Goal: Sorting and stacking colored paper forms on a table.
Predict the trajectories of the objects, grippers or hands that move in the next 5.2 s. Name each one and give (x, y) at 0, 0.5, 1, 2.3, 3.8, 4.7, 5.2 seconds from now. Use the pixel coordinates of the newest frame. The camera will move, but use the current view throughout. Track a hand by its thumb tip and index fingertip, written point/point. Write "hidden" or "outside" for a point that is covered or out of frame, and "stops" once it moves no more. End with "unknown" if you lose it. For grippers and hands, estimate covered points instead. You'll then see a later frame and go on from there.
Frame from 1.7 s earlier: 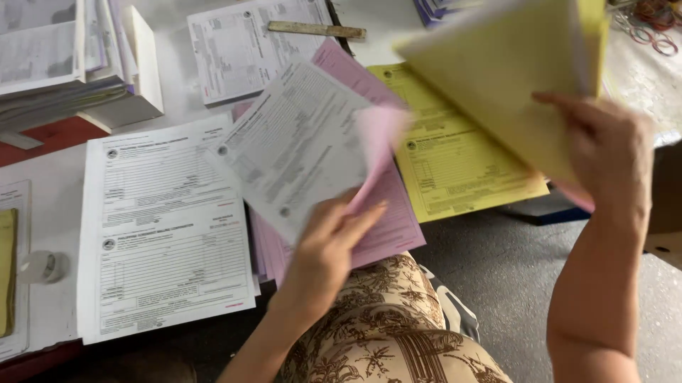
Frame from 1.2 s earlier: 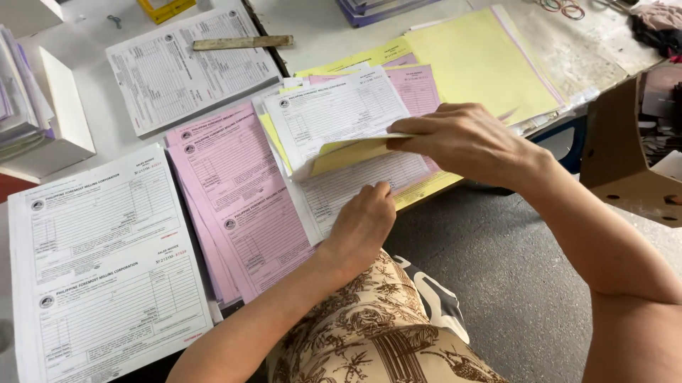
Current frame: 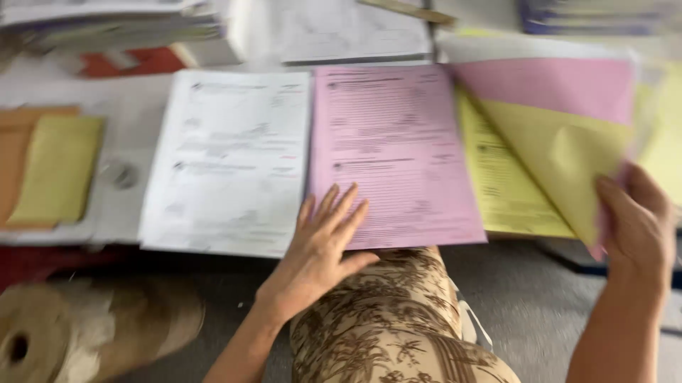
bundle of white, pink and yellow forms: (554, 128) (556, 125) (558, 122) (504, 121) (576, 139) (559, 142) (564, 143)
white printed form: (234, 160) (217, 168) (284, 150) (457, 195) hidden hidden hidden
white printed form: hidden hidden (200, 172) (200, 172) (246, 160) (330, 173) (326, 146)
pink printed form: hidden hidden hidden (381, 165) (381, 165) (435, 173) (391, 174)
left hand: (370, 260)/(356, 196) (202, 265)/(198, 244) (327, 231)/(340, 212) (469, 223)/(476, 219) (196, 249)/(193, 251) (356, 265)/(357, 258) (326, 229)/(321, 230)

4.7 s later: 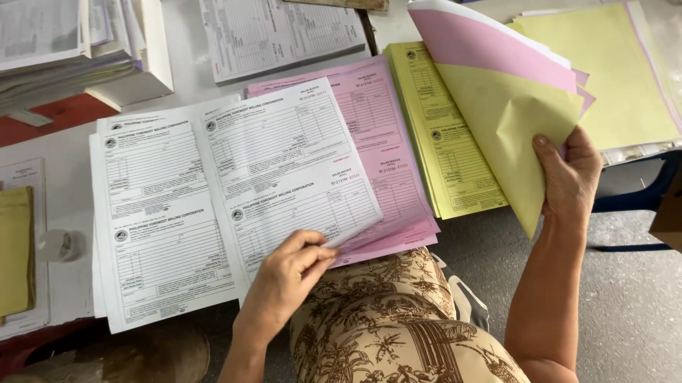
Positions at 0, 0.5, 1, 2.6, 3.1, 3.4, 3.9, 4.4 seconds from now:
bundle of white, pink and yellow forms: (506, 101) (510, 102) (526, 19) hidden hidden hidden (530, 72) (513, 79)
white printed form: (293, 176) (281, 149) (383, 133) hidden hidden hidden hidden hidden
pink printed form: (384, 160) (335, 171) (493, 156) hidden hidden hidden hidden hidden
white printed form: (160, 218) (160, 218) (160, 218) (179, 194) (183, 182) (139, 173) (286, 183) (261, 176)
pink printed form: hidden (312, 179) (312, 179) (312, 179) (312, 179) (312, 179) (312, 179) (353, 199)
left hand: (333, 264)/(333, 256) (292, 236)/(287, 238) (439, 216)/(444, 201) (184, 284)/(184, 274) (173, 286)/(165, 288) (168, 247)/(166, 231) (348, 273)/(350, 250) (312, 253)/(304, 257)
right hand: (538, 136)/(546, 119) (538, 133)/(563, 100) (550, 84)/(533, 66) unknown

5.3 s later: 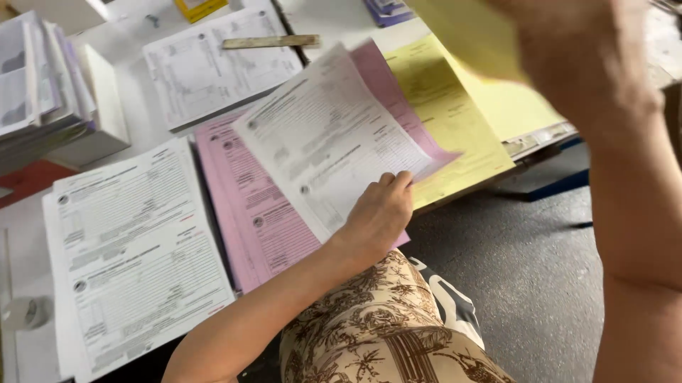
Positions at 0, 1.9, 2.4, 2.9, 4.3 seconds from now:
bundle of white, pink and yellow forms: (469, 32) hidden hidden hidden (341, 84)
white printed form: (139, 255) (131, 240) (122, 254) (102, 236) (365, 182)
left hand: (395, 204)/(400, 194) (148, 335)/(143, 336) (116, 327)/(113, 316) (161, 295)/(169, 270) (397, 202)/(402, 201)

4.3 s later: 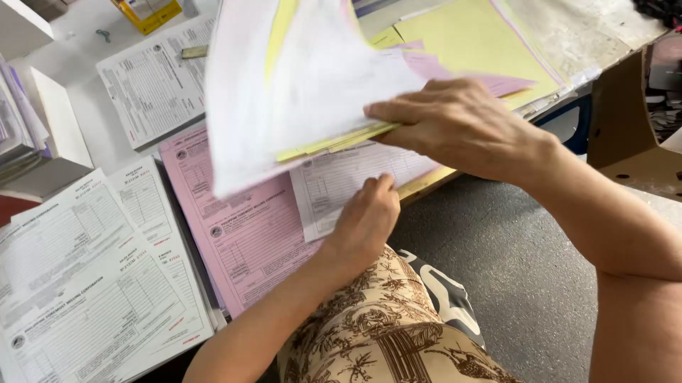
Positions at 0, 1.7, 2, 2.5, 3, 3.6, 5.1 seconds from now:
bundle of white, pink and yellow forms: (309, 90) hidden (406, 82) (405, 85) (408, 82) (352, 18) hidden
white printed form: (85, 287) (54, 285) (194, 212) (231, 219) (114, 237) (340, 133) hidden
pink printed form: (245, 234) (245, 234) (245, 234) (302, 167) (179, 194) (422, 153) hidden
left hand: (381, 204)/(387, 203) (118, 346)/(107, 328) (280, 282)/(282, 258) (299, 293)/(298, 291) (177, 264)/(155, 261) (383, 203)/(389, 196) (235, 270)/(221, 239)

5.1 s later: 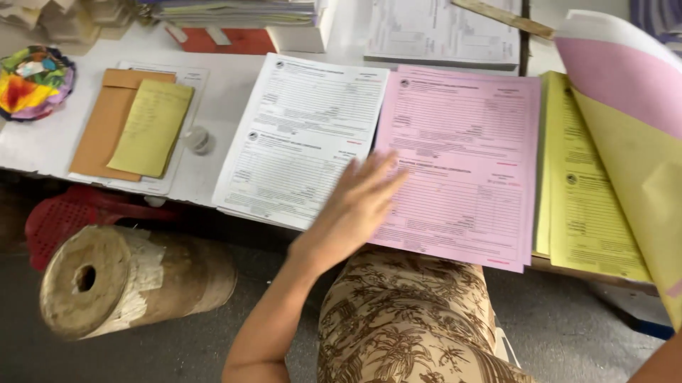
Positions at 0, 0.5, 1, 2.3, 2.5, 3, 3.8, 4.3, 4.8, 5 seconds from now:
bundle of white, pink and yellow forms: hidden hidden (679, 156) outside outside (619, 147) (671, 89) (603, 105) (473, 171) (480, 172)
white printed form: (304, 144) (314, 135) (370, 134) (497, 110) (535, 143) hidden hidden hidden hidden hidden
pink printed form: (453, 170) (453, 170) (453, 170) (547, 125) (618, 133) hidden hidden hidden hidden hidden
left hand: (395, 205)/(407, 173) (273, 215)/(275, 199) (384, 217)/(409, 209) (509, 218)/(548, 205) (556, 236)/(557, 226) (598, 241)/(582, 229) (459, 227)/(470, 181) (351, 70)/(372, 76) (428, 159)/(420, 111) (401, 141)/(408, 116)

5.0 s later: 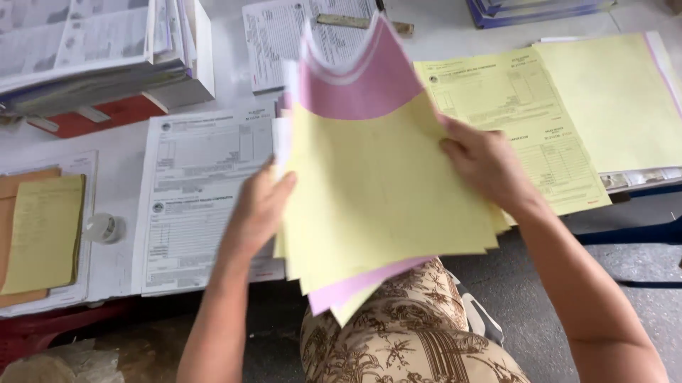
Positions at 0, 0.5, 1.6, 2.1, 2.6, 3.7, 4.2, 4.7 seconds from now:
bundle of white, pink and yellow forms: (378, 176) (393, 176) (371, 83) (365, 94) (354, 90) (366, 136) (377, 112) (370, 124)
left hand: (296, 173)/(297, 147) (282, 191)/(233, 148) (248, 124)/(217, 94) (271, 156)/(160, 110) (251, 129)/(221, 95) (285, 120)/(292, 115) (257, 148)/(198, 99) (269, 158)/(216, 115)
right hand: (444, 145)/(434, 119) (495, 141)/(512, 110) (495, 88)/(509, 65) (469, 101)/(515, 29) (447, 88)/(473, 48) (423, 103)/(429, 101) (479, 113)/(539, 62) (475, 93)/(550, 6)

